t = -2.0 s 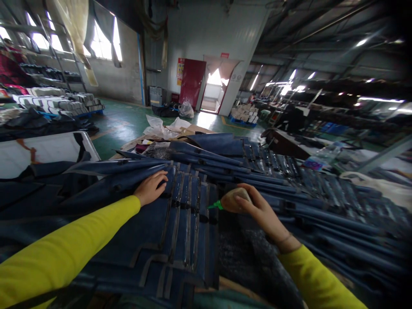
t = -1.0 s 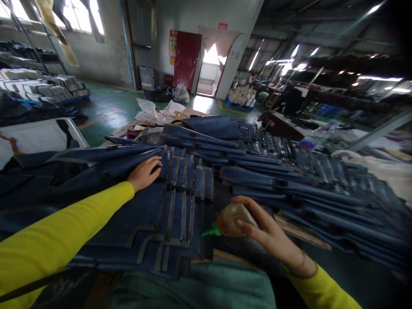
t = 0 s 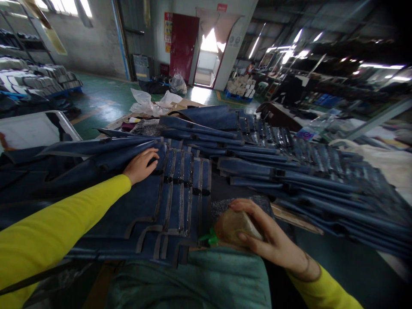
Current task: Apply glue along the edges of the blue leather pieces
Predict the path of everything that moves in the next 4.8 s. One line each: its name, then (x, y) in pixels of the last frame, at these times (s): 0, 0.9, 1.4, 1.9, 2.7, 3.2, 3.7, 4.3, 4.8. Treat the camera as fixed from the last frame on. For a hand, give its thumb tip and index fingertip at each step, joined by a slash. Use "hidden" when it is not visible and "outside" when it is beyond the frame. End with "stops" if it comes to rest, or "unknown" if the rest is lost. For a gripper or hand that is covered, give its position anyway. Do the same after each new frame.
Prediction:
glue bottle with green nozzle: (234, 228) (229, 217) (228, 196) (226, 178) (224, 158) (245, 162) (235, 163) (237, 170) (238, 173)
right hand: (241, 233)/(235, 209) (235, 217)/(229, 195) (234, 200)/(234, 181) (231, 182)/(233, 165) (225, 159)/(231, 147) (251, 160)/(254, 150) (237, 163)/(243, 151) (239, 166)/(242, 156) (240, 170)/(243, 159)

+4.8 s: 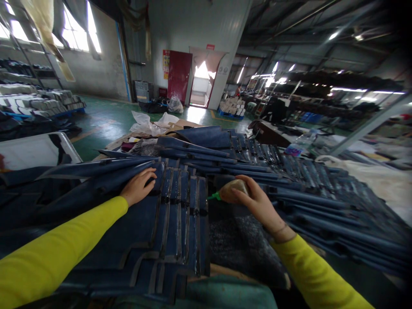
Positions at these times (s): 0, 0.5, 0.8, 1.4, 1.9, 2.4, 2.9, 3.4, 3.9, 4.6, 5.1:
glue bottle with green nozzle: (232, 192) (235, 208) (236, 223) (241, 242) (242, 258) (239, 239) (233, 220) (233, 214) (228, 191) (227, 182) (226, 183)
right hand: (234, 190)/(236, 178) (237, 206)/(236, 193) (240, 220)/(236, 203) (246, 246)/(238, 222) (248, 266)/(237, 236) (246, 249)/(239, 223) (238, 228)/(236, 206) (239, 221)/(237, 201) (231, 196)/(233, 180) (228, 182)/(232, 170) (228, 183)/(232, 171)

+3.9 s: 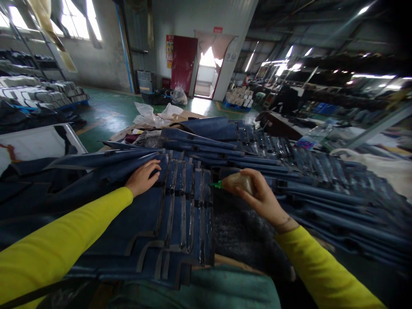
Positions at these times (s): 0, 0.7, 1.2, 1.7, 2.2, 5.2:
glue bottle with green nozzle: (235, 185) (234, 175) (233, 176) (236, 179) (223, 168) hidden
right hand: (239, 189)/(241, 173) (236, 175)/(240, 163) (235, 176)/(239, 164) (237, 175)/(240, 165) (225, 169)/(230, 157) unknown

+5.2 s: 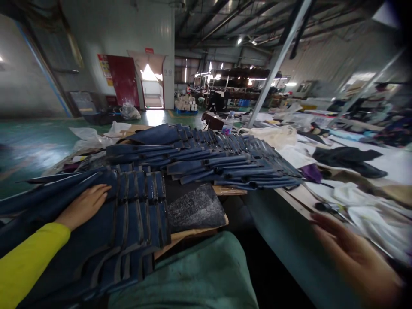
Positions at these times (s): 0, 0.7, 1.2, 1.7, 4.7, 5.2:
stack of blue leather pieces: (90, 230) (90, 230) (90, 230) (90, 230) (101, 228) (85, 216)

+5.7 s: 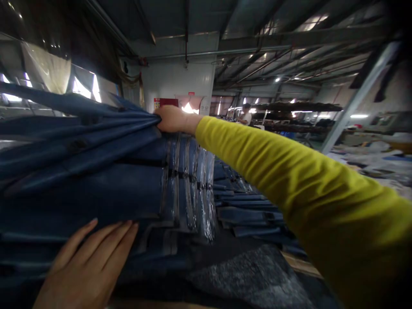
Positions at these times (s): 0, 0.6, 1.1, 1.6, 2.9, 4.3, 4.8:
stack of blue leather pieces: (156, 200) (169, 166) (173, 181) stops
blue leather piece: outside outside outside outside outside outside (48, 297)

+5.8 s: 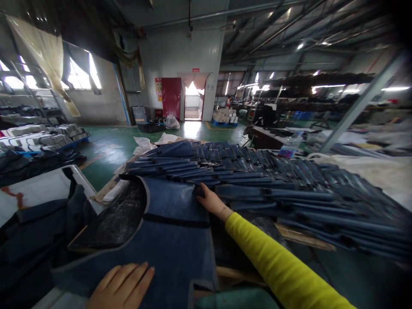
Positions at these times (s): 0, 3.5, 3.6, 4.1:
blue leather piece: (167, 243) (203, 248) stops
right hand: (199, 198)/(200, 184) (184, 206)/(179, 197) (185, 206)/(180, 197) (180, 201)/(182, 201)

